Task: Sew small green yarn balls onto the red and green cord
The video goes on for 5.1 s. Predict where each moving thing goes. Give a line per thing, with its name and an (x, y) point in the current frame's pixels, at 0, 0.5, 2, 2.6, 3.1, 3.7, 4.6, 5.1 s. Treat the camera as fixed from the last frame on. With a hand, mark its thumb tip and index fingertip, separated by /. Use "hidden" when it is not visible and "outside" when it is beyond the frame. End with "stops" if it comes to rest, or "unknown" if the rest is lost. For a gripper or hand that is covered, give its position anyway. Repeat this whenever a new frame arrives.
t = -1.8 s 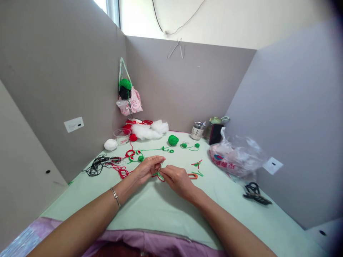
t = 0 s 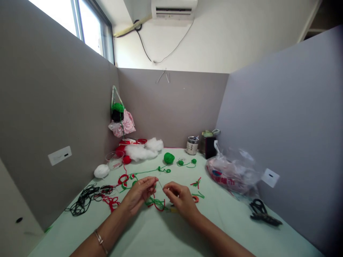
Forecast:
needle with black yarn strand: (160, 184) (164, 193) (179, 175) (172, 188) (172, 182) (185, 176) (192, 178) (188, 184)
left hand: (157, 180)/(158, 182) (165, 195)/(163, 198) (149, 184)/(149, 187) (163, 190)/(162, 185) (163, 189)/(160, 193) (158, 191)/(157, 194) unknown
right hand: (164, 190)/(163, 195) (167, 189)/(166, 195) (210, 160)/(207, 159) (175, 176)/(172, 177) (186, 168)/(184, 169) (217, 157)/(217, 161) (189, 163)/(188, 159) (179, 165)/(180, 165)

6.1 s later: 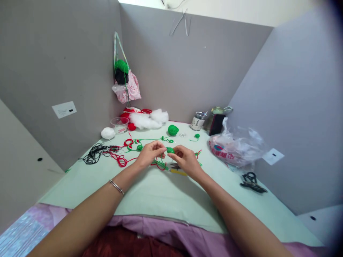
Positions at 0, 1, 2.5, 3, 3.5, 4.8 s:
left hand: (169, 148)/(166, 149) (167, 148)/(165, 147) (165, 146)/(164, 143) (168, 151)/(166, 148) (170, 155)/(165, 151) unknown

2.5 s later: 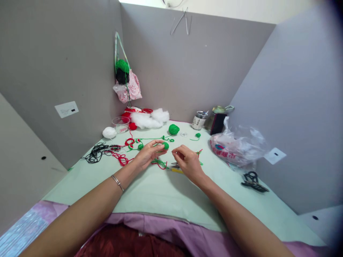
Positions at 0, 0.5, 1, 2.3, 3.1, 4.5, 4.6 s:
small green crocheted ball: (166, 146) (167, 149) (168, 152) hidden (165, 155) (167, 155) (164, 151)
needle with black yarn strand: (173, 158) (173, 157) (174, 159) (171, 159) (171, 161) (189, 148) (199, 144)
left hand: (165, 146)/(164, 143) (169, 151)/(166, 147) (171, 155)/(166, 150) unknown
right hand: (175, 153)/(172, 155) (171, 153)/(171, 155) (171, 154)/(172, 155) (174, 155)/(171, 155) (173, 159)/(171, 159) (211, 130)/(216, 137) (238, 125)/(244, 133)

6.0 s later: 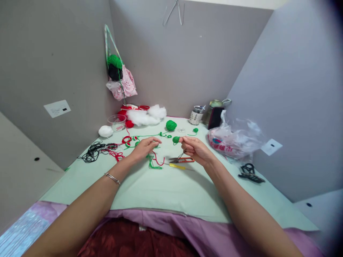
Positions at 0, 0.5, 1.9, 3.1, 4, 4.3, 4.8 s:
small green crocheted ball: (176, 140) (167, 146) (171, 151) (167, 150) (162, 147) stops
needle with black yarn strand: (181, 153) (175, 159) (176, 157) (173, 155) (167, 154) stops
left hand: (160, 144)/(162, 145) (172, 155)/(173, 142) (171, 157)/(172, 148) (171, 155)/(169, 148) (166, 150)/(167, 145) (167, 153)/(170, 145) (167, 150)/(165, 146)
right hand: (182, 138)/(179, 143) (177, 143)/(173, 149) (175, 145)/(178, 152) (173, 142)/(172, 149) (168, 150)/(168, 156) (172, 146)/(170, 151) (169, 148)/(168, 155)

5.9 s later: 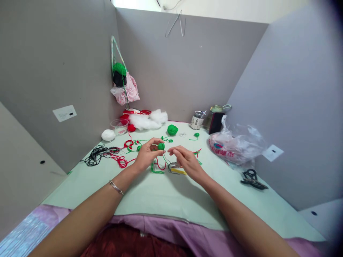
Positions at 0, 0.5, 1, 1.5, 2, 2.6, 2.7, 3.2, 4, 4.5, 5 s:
small green crocheted ball: (161, 146) (163, 145) (165, 146) (165, 147) (168, 149) (168, 155) (167, 154) (161, 151) (168, 153) (168, 154) (165, 149)
needle with black yarn strand: (167, 157) (168, 159) (169, 158) (169, 159) (169, 159) (173, 157) (179, 149) (203, 143) (173, 160) (172, 162) (167, 161)
left hand: (165, 152)/(164, 144) (166, 149)/(165, 142) (167, 150)/(165, 145) (168, 151)/(165, 145) (170, 152)/(168, 148) (168, 159)/(170, 154) (167, 159)/(169, 154) (162, 155)/(164, 150) (171, 158)/(168, 151) (172, 158)/(169, 153) (168, 153)/(167, 147)
right hand: (174, 151)/(169, 154) (172, 152)/(170, 153) (172, 154)/(170, 152) (171, 157)/(168, 157) (170, 154)/(171, 157) (177, 149)/(176, 151) (188, 140)/(188, 143) (244, 124)/(244, 127) (173, 155)/(172, 156) (173, 156)/(173, 157) (169, 155)/(169, 155)

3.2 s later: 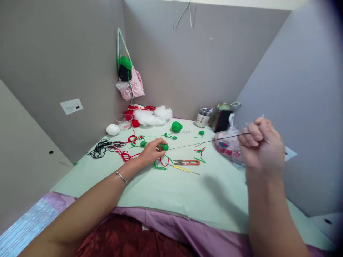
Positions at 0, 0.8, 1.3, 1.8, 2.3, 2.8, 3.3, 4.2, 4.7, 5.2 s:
small green crocheted ball: (165, 147) (172, 149) (172, 151) (169, 145) (169, 148) (169, 144) (170, 146) (171, 147) (172, 151) (173, 155)
needle with black yarn strand: (209, 141) (177, 157) (176, 159) (171, 158) (176, 156) (177, 157) (176, 159) stops
left hand: (165, 152)/(167, 146) (175, 155)/(172, 148) (176, 155)/(172, 150) (172, 149)/(171, 143) (171, 153)/(172, 147) (171, 149)/(169, 141) (172, 151)/(171, 143) (173, 152)/(168, 145) (175, 156)/(172, 150) (174, 159)/(175, 154)
right hand: (257, 122)/(256, 125) (177, 152)/(176, 153) (177, 153)/(177, 154) (173, 152)/(173, 152) (178, 148)/(178, 149) (179, 152)/(180, 154) (177, 153)/(174, 154) (176, 153)/(174, 156) (176, 153)/(177, 151) (177, 153)/(176, 155)

